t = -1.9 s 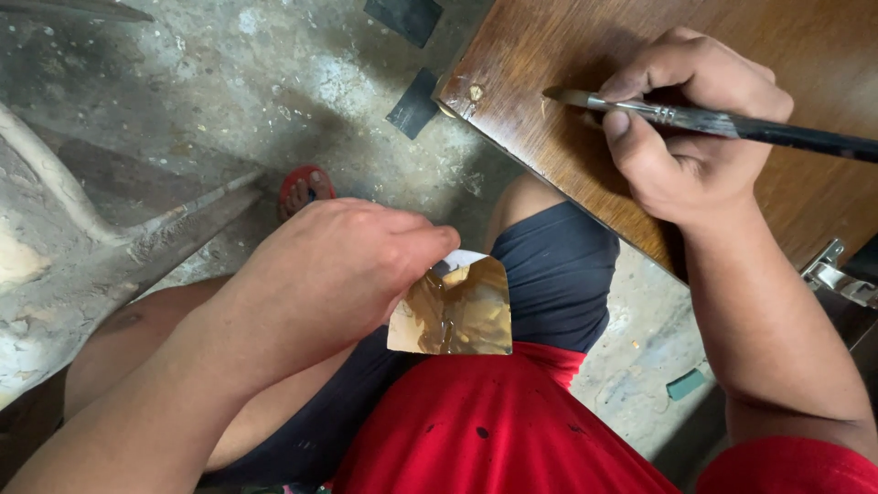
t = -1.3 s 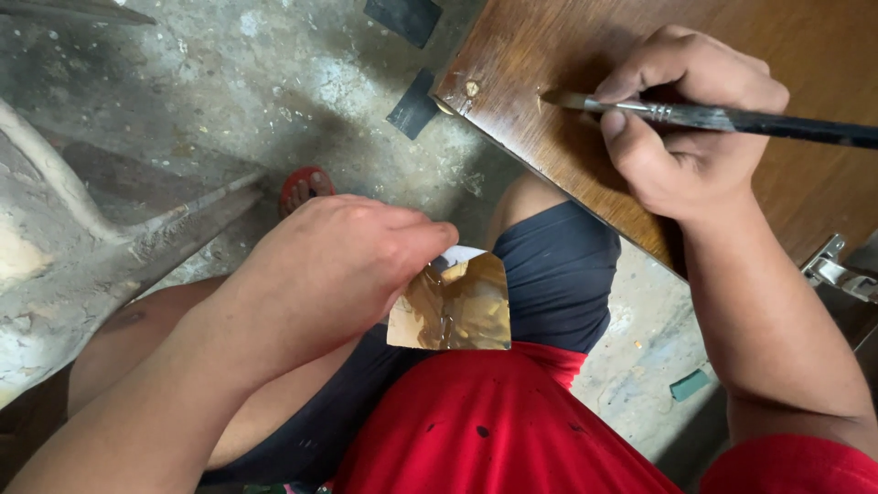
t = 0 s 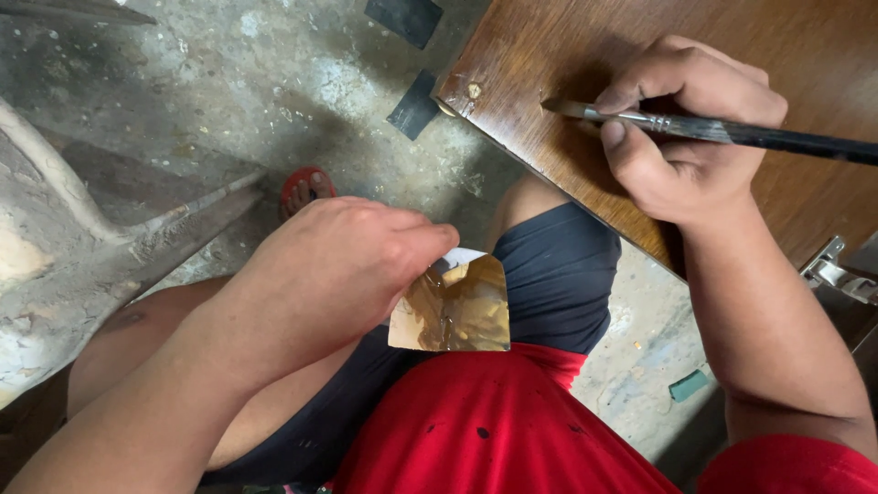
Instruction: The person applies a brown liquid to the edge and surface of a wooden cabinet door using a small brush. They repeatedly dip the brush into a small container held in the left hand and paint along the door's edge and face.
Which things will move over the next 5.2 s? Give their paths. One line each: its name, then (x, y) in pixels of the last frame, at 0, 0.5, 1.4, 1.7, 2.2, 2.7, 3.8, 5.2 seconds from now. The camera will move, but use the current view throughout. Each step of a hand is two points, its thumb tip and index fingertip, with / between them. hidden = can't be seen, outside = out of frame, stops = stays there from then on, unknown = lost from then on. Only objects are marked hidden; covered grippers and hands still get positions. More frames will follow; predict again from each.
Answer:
long black-handled paintbrush: (772, 139) (770, 142) (773, 148) (770, 148) (777, 152) (776, 156) (778, 156) outside
left hand: (377, 256)/(405, 275) (371, 259)/(403, 273) (383, 259)/(424, 260) (377, 259)/(420, 263) (376, 261)/(425, 257) (385, 255)/(438, 245) (384, 257)/(441, 245) (402, 265)/(446, 246)
right hand: (615, 108)/(611, 111) (612, 106)/(612, 111) (610, 109)/(610, 111) (609, 110)/(614, 115) (608, 110)/(613, 117) (607, 116)/(610, 121) (607, 118)/(611, 122) (843, 56)/(835, 54)

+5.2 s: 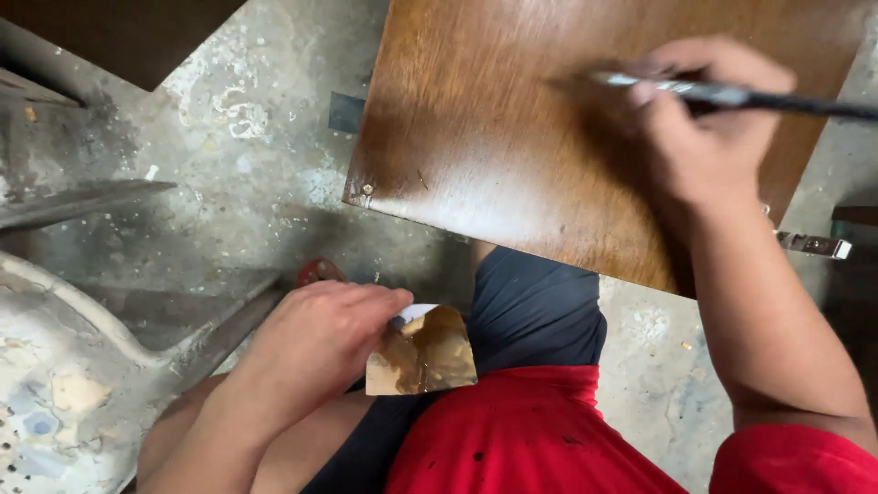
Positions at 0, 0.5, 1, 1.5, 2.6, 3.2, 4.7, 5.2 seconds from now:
long black-handled paintbrush: (775, 102) (554, 251) (732, 158) outside outside outside stops
folded paper paint container: (421, 351) (419, 358) (451, 395) (506, 360) (584, 213) (560, 234) (561, 245) (566, 244)
left hand: (372, 327)/(406, 302) (370, 336)/(406, 306) (414, 373)/(448, 340) (454, 336)/(473, 299) (498, 209)/(515, 173) (466, 237)/(491, 195) (484, 245)/(501, 205) (482, 246)/(505, 202)
right hand: (640, 77)/(645, 72) (475, 201)/(456, 187) (680, 124)/(626, 77) (826, 103)/(812, 114) outside outside stops

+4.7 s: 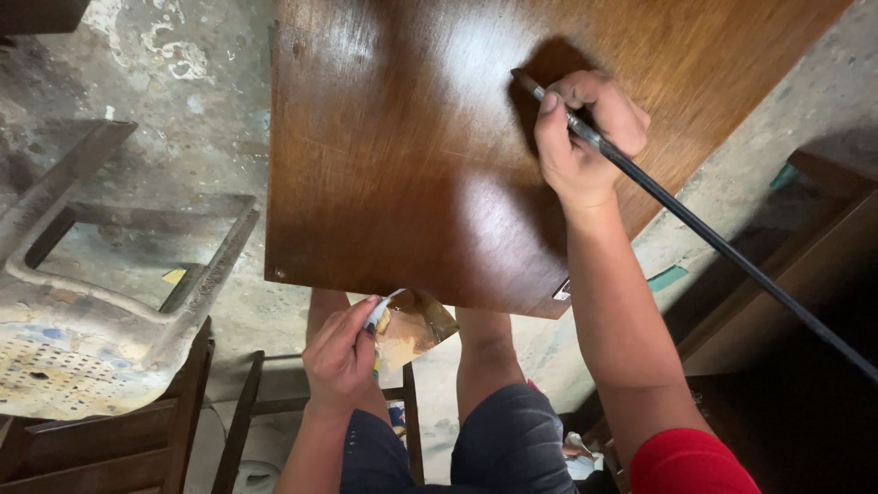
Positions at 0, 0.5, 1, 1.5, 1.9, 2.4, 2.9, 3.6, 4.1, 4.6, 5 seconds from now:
long black-handled paintbrush: (661, 195) (660, 197) (699, 181) (711, 235) (702, 229) (699, 236) (699, 236) (691, 238) (779, 328) (640, 449) outside
folded paper paint container: (409, 327) (413, 325) (415, 327) (428, 335) (437, 334) (438, 330) (443, 327) (447, 326) (442, 334) (394, 365) (309, 393)
left hand: (361, 321)/(372, 301) (360, 321)/(375, 298) (360, 322)/(376, 301) (362, 329)/(389, 308) (373, 324)/(400, 304) (388, 315)/(403, 299) (389, 314)/(408, 296) (393, 312)/(411, 295) (378, 326)/(407, 306) (339, 345)/(362, 330) (251, 378)/(271, 367)
right hand: (553, 90)/(562, 105) (552, 91)/(560, 106) (615, 88)/(609, 90) (652, 131)/(660, 132) (619, 130)/(619, 133) (618, 135)/(617, 138) (617, 136)/(617, 136) (612, 136)/(610, 137) (711, 230)/(722, 238) (672, 390)/(673, 364) (597, 429)/(594, 423)

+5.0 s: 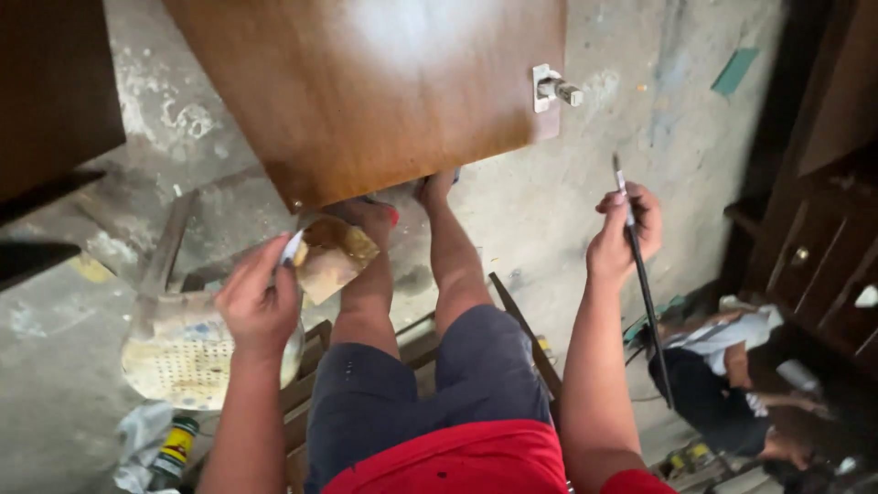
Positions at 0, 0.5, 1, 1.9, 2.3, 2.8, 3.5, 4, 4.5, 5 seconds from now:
long black-handled paintbrush: (639, 268) (549, 130) (442, 105) outside outside outside outside outside outside outside
folded paper paint container: (332, 257) (393, 247) (416, 261) (466, 233) (493, 218) (454, 100) (433, 138) (439, 158) stops
left hand: (280, 256)/(288, 241) (338, 255)/(353, 231) (371, 274)/(375, 254) (431, 269)/(419, 247) (475, 261)/(460, 251) (436, 148)/(426, 137) (433, 178)/(418, 175) (437, 194)/(425, 197) stops
right hand: (624, 193)/(622, 192) (526, 81)/(527, 42) (415, 42)/(430, 13) outside outside outside outside outside outside outside

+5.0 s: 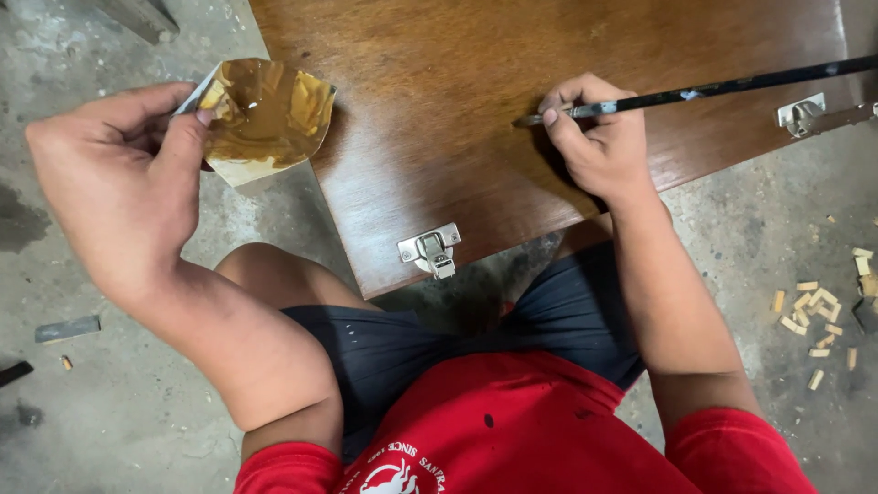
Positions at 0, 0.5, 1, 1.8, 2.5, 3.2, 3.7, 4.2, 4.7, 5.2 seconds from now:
right hand: (551, 107)/(549, 113) (552, 106)/(550, 114) (552, 111)/(550, 119) (551, 112)/(552, 119) (549, 117)/(548, 125) (547, 119)/(548, 128) (550, 116)/(550, 124) (547, 123)/(547, 130) (553, 120)/(554, 129) (570, 107)/(567, 115)

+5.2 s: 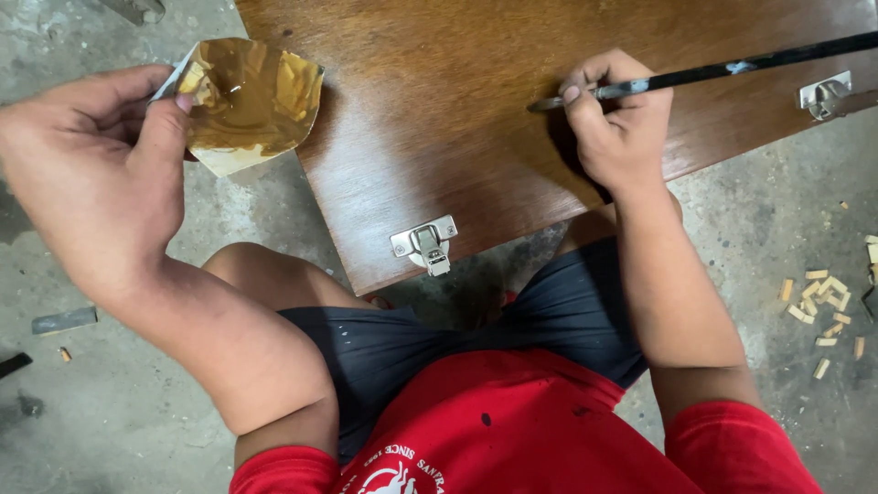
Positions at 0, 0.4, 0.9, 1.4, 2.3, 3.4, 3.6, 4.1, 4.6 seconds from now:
long black-handled paintbrush: (700, 74) (696, 74) (698, 76) (695, 76) (694, 76) (683, 112) (682, 111) (680, 114) (677, 116)
right hand: (574, 85)/(571, 94) (569, 86)/(566, 95) (573, 86)/(570, 95) (567, 83)/(567, 96) (569, 84)/(568, 97) (555, 118)/(555, 128) (557, 116)/(555, 126) (552, 118)/(551, 128) (550, 119)/(551, 131)

